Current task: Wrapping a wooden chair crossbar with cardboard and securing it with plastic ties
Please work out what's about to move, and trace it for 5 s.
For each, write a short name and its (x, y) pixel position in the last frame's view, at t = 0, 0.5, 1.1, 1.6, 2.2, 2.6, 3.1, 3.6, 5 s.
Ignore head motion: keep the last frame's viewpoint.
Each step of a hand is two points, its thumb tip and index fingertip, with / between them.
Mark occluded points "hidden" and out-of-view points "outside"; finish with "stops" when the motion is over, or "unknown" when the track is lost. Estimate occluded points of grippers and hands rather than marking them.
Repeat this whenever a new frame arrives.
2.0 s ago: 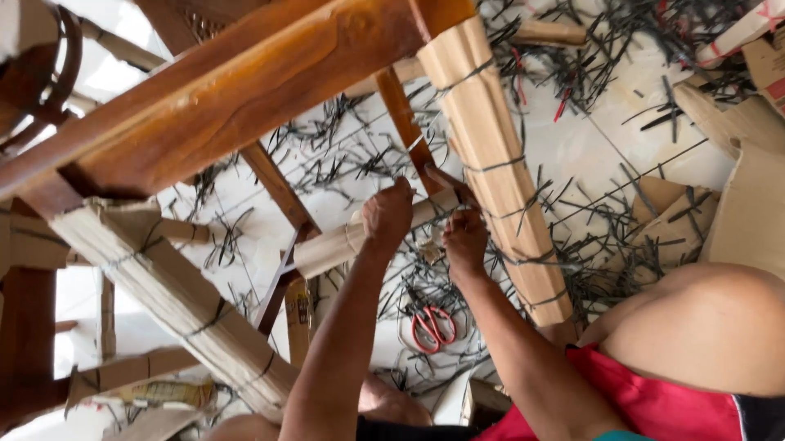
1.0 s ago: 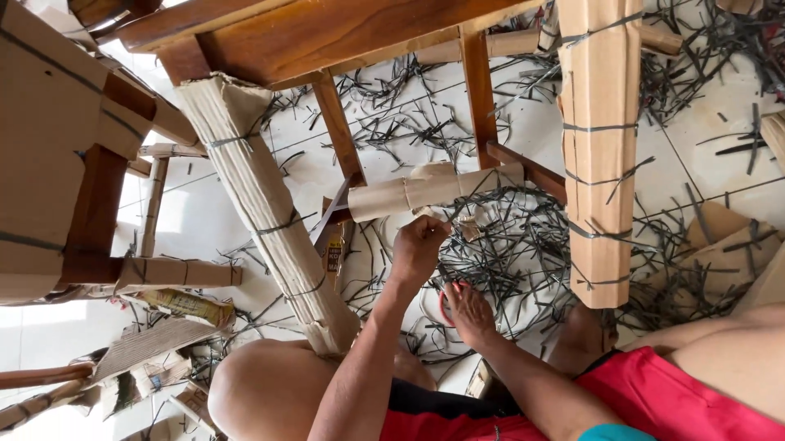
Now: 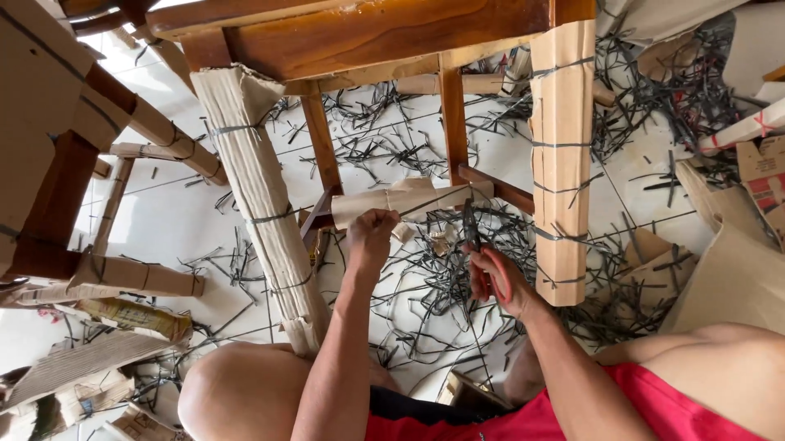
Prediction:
red-handled scissors: (478, 254) (476, 311) (472, 243) (475, 231) (472, 224) (447, 277) (452, 327) stops
dark grey plastic tie strip: (429, 202) (422, 202) (418, 204) (420, 202) (405, 207) (377, 215) (400, 213) (403, 214) (444, 192)
left hand: (395, 214)/(399, 222) (380, 212)/(383, 220) (377, 218)/(379, 225) (378, 216)/(383, 223) (368, 223)/(373, 231) (365, 228)/(371, 232) (384, 231)/(390, 235) (402, 237)/(405, 246) (346, 221)/(335, 211)
right hand: (473, 254)/(467, 254) (467, 304)/(475, 303) (467, 232)/(457, 238) (470, 218)/(459, 225) (471, 211)/(459, 230) (440, 282)/(444, 269) (443, 284)/(440, 287) (396, 218)/(391, 230) (443, 201)/(431, 212)

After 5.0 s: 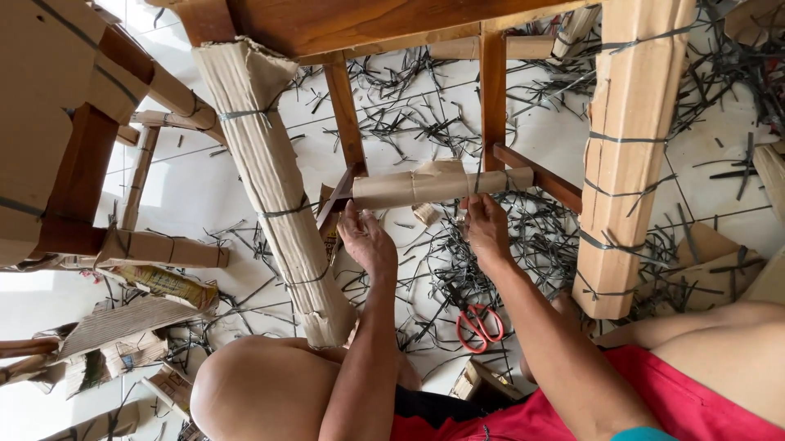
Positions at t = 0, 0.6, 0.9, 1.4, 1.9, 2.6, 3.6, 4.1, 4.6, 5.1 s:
dark grey plastic tie strip: (476, 186) (446, 195) (411, 201) (402, 202) (436, 186) (402, 176) (399, 185) (406, 204) (409, 201) (412, 206)
left hand: (366, 212)/(354, 200) (387, 206)/(379, 206) (424, 210)/(440, 210) (419, 209)/(426, 213) (407, 212)/(404, 180) (409, 189)/(388, 170) (400, 224)/(373, 209) (404, 204)/(418, 214) (409, 215)/(416, 222) (412, 219)/(419, 225)
right hand: (473, 196)/(460, 208) (445, 208)/(433, 218) (423, 224)/(417, 239) (427, 222)/(423, 230) (441, 196)/(436, 198) (410, 179)/(411, 180) (409, 174)/(410, 188) (411, 182)/(408, 186) (417, 189)/(419, 184) (422, 186)/(420, 189)

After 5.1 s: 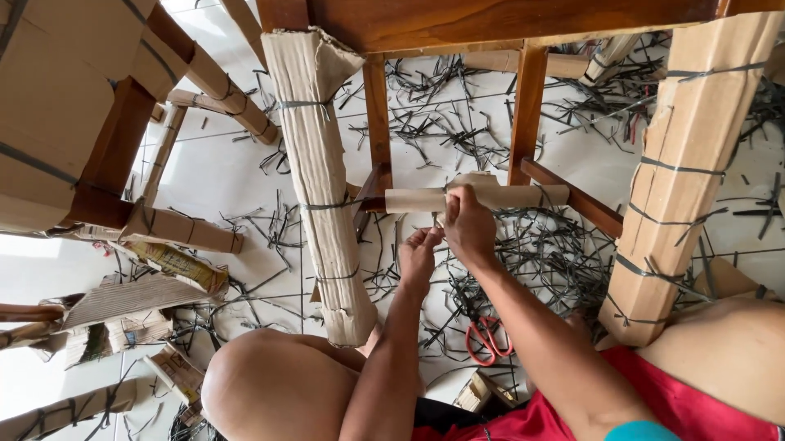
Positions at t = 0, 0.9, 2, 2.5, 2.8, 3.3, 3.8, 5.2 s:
dark grey plastic tie strip: (439, 216) (433, 210) (438, 222) (441, 219) (448, 217) (441, 214) (431, 176) (434, 213)
left hand: (437, 229)/(442, 235) (435, 218)/(439, 228) (436, 233)/(421, 244) (445, 242)/(430, 221) (447, 234)/(448, 214) (434, 218)/(442, 224) (424, 228)/(432, 230) (432, 222)/(439, 226)
right hand: (454, 197)/(450, 200) (450, 185)/(443, 195) (456, 195)/(448, 197) (458, 193)/(451, 200) (456, 193)/(451, 199) (452, 190)/(448, 192) (432, 171)/(427, 165) (435, 239)/(435, 240)

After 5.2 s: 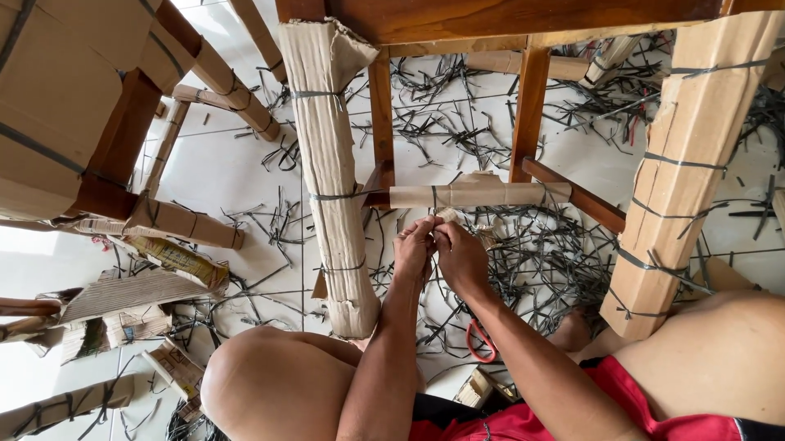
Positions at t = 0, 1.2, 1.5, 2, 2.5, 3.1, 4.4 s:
left hand: (432, 217)/(438, 221) (432, 219)/(436, 224) (431, 217)/(435, 224) (432, 227)/(431, 233) (416, 217)/(421, 224) (437, 222)/(437, 229) (421, 210)/(425, 208)
right hand: (435, 234)/(435, 235) (448, 240)/(445, 250) (452, 235)/(447, 242) (438, 214)/(431, 217) (441, 224)/(440, 229) (436, 253)/(437, 259) (446, 222)/(440, 228)

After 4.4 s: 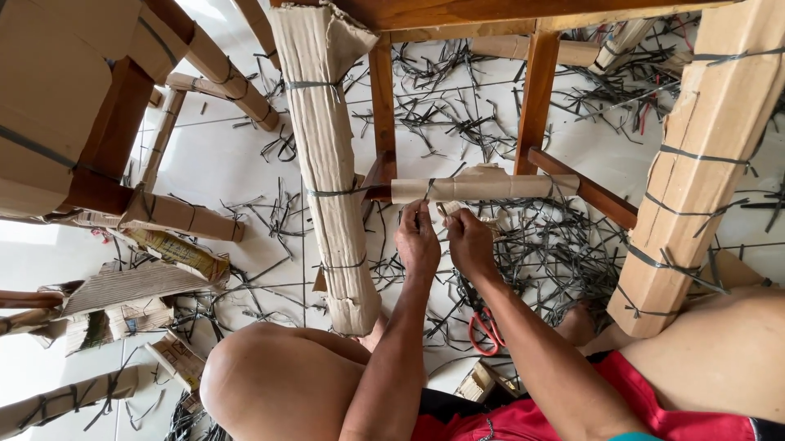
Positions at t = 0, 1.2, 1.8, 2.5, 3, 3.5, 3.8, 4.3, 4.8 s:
dark grey plastic tie strip: (428, 196) (431, 194) (438, 198) (436, 196) (433, 197) (436, 192) (438, 199) (439, 208) (441, 209)
left hand: (423, 207)/(428, 205) (428, 203)/(439, 211) (431, 208)/(431, 219) (429, 208)/(430, 220) (428, 208)/(426, 213) (433, 203)/(433, 205) (425, 214)/(426, 215) (432, 223)/(437, 228) (438, 239)/(446, 241)
right hand: (450, 219)/(444, 225) (452, 199)/(444, 199) (448, 202)/(442, 213) (441, 199)/(439, 206) (449, 151)/(442, 161) (449, 184)/(441, 195) (456, 220)/(450, 230) (478, 220)/(473, 229) (443, 182)/(441, 196)

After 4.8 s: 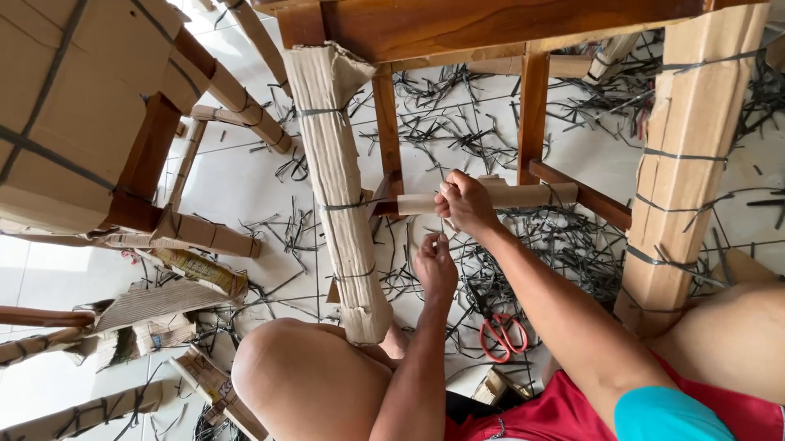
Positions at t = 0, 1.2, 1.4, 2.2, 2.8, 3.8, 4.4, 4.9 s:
left hand: (440, 239)/(448, 241) (431, 231)/(433, 234) (422, 231)/(421, 229) (437, 223)/(443, 223) (443, 219)/(443, 221) (437, 218)/(426, 215) stops
right hand: (441, 185)/(440, 198) (465, 196)/(458, 207) (465, 208)/(456, 215) (453, 225)/(447, 231) (464, 220)/(459, 224) (446, 221)/(441, 222) (450, 227)/(448, 234) (451, 223)/(448, 231)

